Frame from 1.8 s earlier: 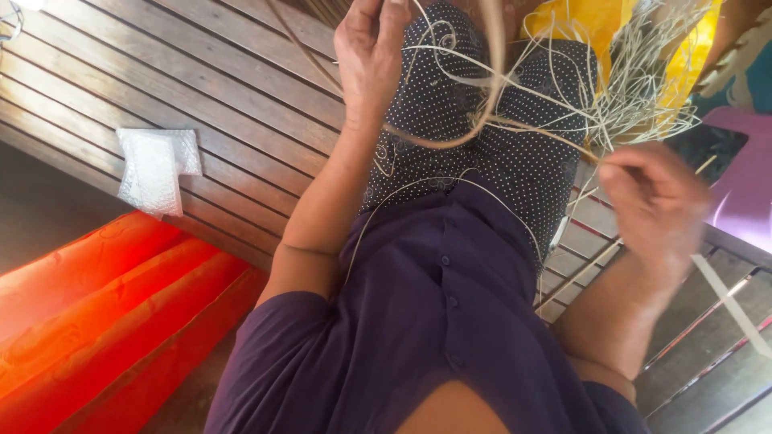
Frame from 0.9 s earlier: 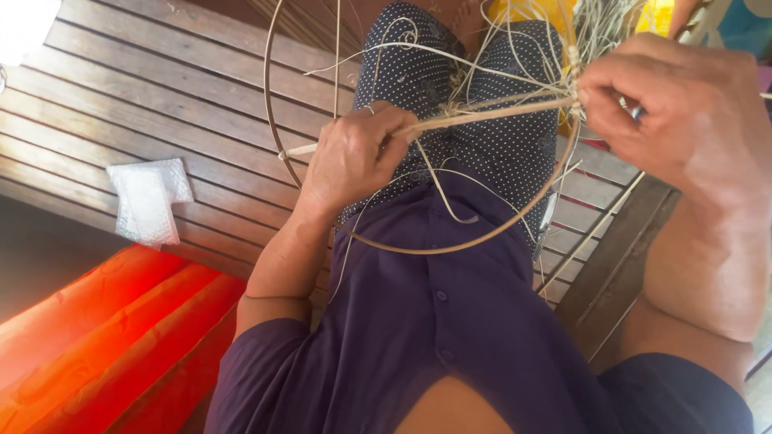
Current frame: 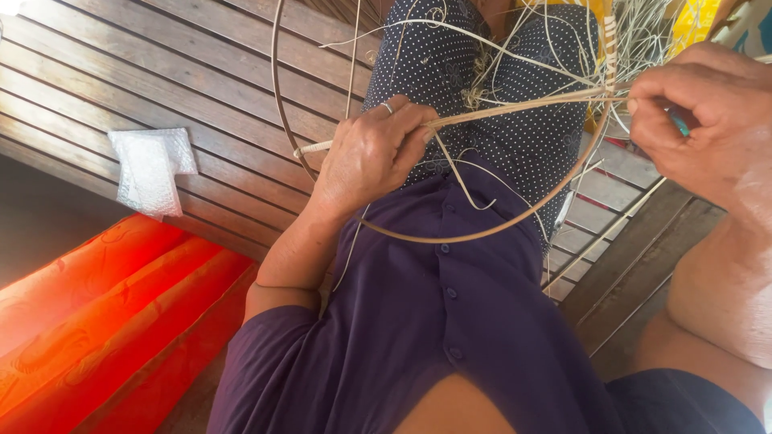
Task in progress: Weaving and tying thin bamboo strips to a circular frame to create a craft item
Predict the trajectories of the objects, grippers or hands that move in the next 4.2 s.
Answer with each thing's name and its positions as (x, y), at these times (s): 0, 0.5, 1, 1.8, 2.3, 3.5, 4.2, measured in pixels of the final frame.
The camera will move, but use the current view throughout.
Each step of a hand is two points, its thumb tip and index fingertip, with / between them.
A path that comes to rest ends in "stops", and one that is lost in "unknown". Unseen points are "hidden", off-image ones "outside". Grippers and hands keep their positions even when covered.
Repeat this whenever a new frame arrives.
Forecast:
circular bamboo hoop frame with crossbar: (434, 122) (437, 126) (442, 125) (429, 64) (457, 76) (451, 91) (418, 61)
long flat bamboo strip: (625, 92) (629, 96) (629, 101) (738, 48) (657, 61) (471, 109) (502, 56)
thin pale binding strand: (461, 183) (465, 187) (464, 185) (482, 85) (507, 101) (471, 106) (473, 81)
left hand: (431, 125)/(431, 124) (426, 130)/(439, 124) (438, 126)/(440, 125) (424, 77)/(436, 55) (452, 83)/(461, 84) (454, 94)/(461, 84) (420, 69)/(424, 77)
right hand: (657, 99)/(634, 109) (657, 99)/(636, 111) (661, 103)/(646, 121) (680, 66)/(709, 48) (630, 40)/(610, 39) (471, 107)/(467, 110) (501, 60)/(497, 58)

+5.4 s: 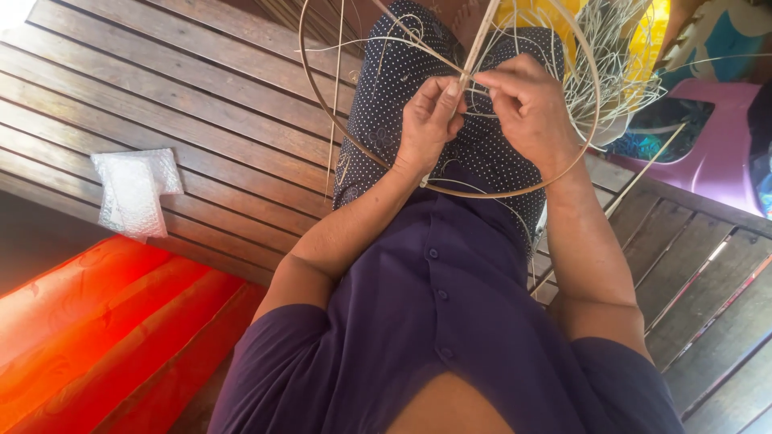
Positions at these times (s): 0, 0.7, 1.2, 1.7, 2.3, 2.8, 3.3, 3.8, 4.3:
circular bamboo hoop frame with crossbar: (462, 80) (454, 83) (439, 77) (436, 75) (459, 88) (461, 91) (449, 79) (443, 76) (437, 75)
long flat bamboo strip: (475, 78) (486, 90) (506, 94) (649, 95) (493, 96) (490, 98) (486, 86) (494, 83) (488, 83)
thin pale binding strand: (480, 93) (482, 114) (477, 93) (469, 79) (484, 99) (483, 111) (473, 109) (459, 66) (455, 65)
left hand: (456, 86)/(464, 90) (453, 90)/(457, 89) (436, 76)/(441, 87) (434, 81)/(436, 88) (455, 94)/(463, 94) (456, 98)/(463, 103) (448, 85)/(452, 91) (437, 80)/(447, 85) (432, 81)/(443, 83)
right hand: (493, 88)/(474, 77) (487, 95)/(484, 93) (509, 100)/(506, 86) (666, 96)/(658, 88) (510, 99)/(495, 93) (503, 102)/(491, 94) (496, 102)/(500, 89) (458, 94)/(461, 67) (462, 87)/(459, 81)

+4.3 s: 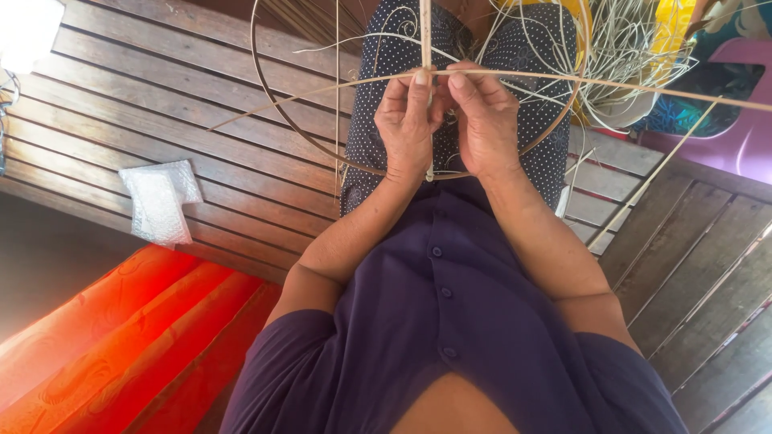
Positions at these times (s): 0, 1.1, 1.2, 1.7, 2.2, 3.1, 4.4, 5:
circular bamboo hoop frame with crossbar: (426, 69) (446, 80) (449, 75) (409, 82) (436, 100) (424, 72) (449, 79) (395, 59)
long flat bamboo strip: (480, 72) (439, 88) (441, 83) (434, 102) (456, 129) (450, 90) (439, 82) (423, 80)
thin pale binding strand: (444, 57) (449, 33) (448, 17) (334, 23) (382, 13) (448, 110) (477, 128) outside
left hand: (421, 75)/(433, 76) (439, 92)/(443, 90) (439, 91)/(442, 92) (401, 87)/(403, 101) (431, 102)/(412, 65) (416, 71)/(429, 76) (446, 88)/(450, 93) (389, 59)/(393, 62)
right hand: (453, 79)/(450, 73) (434, 55)/(435, 74) (429, 45)/(432, 64) (532, 167)/(527, 183) (434, 94)/(424, 84) (461, 135)/(460, 129) (460, 74)/(471, 95) (477, 245)/(464, 253)

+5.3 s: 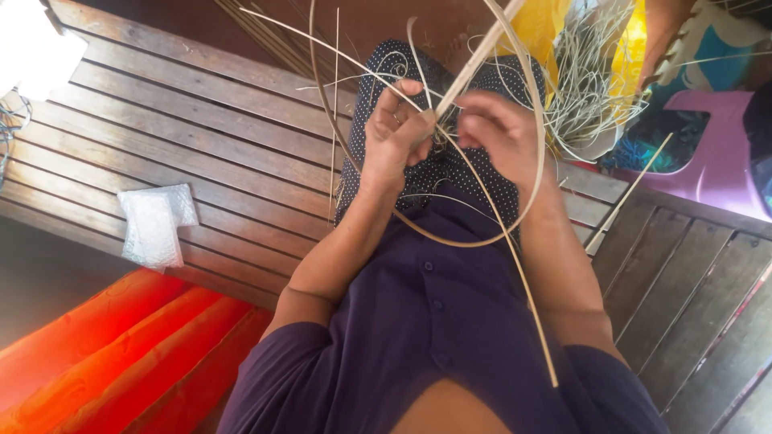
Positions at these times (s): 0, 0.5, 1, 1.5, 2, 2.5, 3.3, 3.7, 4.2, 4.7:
circular bamboo hoop frame with crossbar: (434, 115) (436, 108) (429, 94) (437, 100) (440, 112) (450, 123) (431, 97) (423, 90) (414, 92) (409, 91)
long flat bamboo strip: (452, 142) (458, 127) (449, 102) (438, 106) (435, 112) (450, 126) (416, 94) (416, 99) (413, 94) (411, 90)
thin pale binding strand: (416, 58) (444, 122) (441, 126) (447, 161) (458, 125) (425, 115) (387, 94) (398, 93) (407, 93) (428, 87)
left hand: (430, 119)/(421, 89) (429, 112)/(433, 98) (423, 97)/(426, 99) (430, 104)/(435, 103) (434, 115)/(440, 114) (444, 126)/(430, 128) (428, 110)/(424, 103) (419, 113)/(416, 106) (409, 105)/(410, 98) (410, 97)/(413, 93)
right hand: (466, 120)/(458, 103) (445, 118)/(438, 115) (504, 200)/(498, 205) (436, 113)/(439, 116) (454, 92)/(446, 93) (415, 108)/(414, 105) (434, 105)/(422, 110) (408, 106)/(412, 114) (404, 98)/(420, 102) (435, 76)/(438, 89)

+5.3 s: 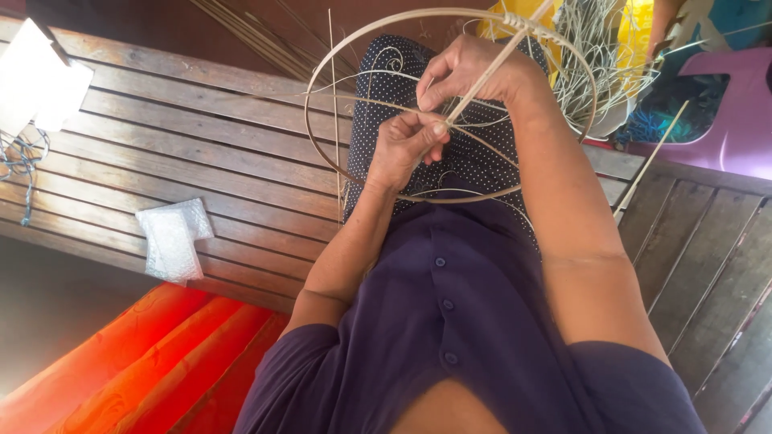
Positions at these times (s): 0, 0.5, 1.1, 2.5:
circular bamboo hoop frame with crossbar: (449, 118) (448, 114) (432, 98) (453, 123)
long flat bamboo strip: (444, 122) (439, 113) (416, 99) (446, 126)
thin pale binding strand: (425, 96) (432, 95) (399, 117) (436, 115)
left hand: (443, 126)/(445, 125) (444, 119)/(444, 122) (425, 124)/(423, 115) (447, 129)/(447, 137)
right hand: (422, 107)/(421, 102) (428, 75)/(432, 86) (417, 112)/(423, 127) (435, 118)/(433, 114)

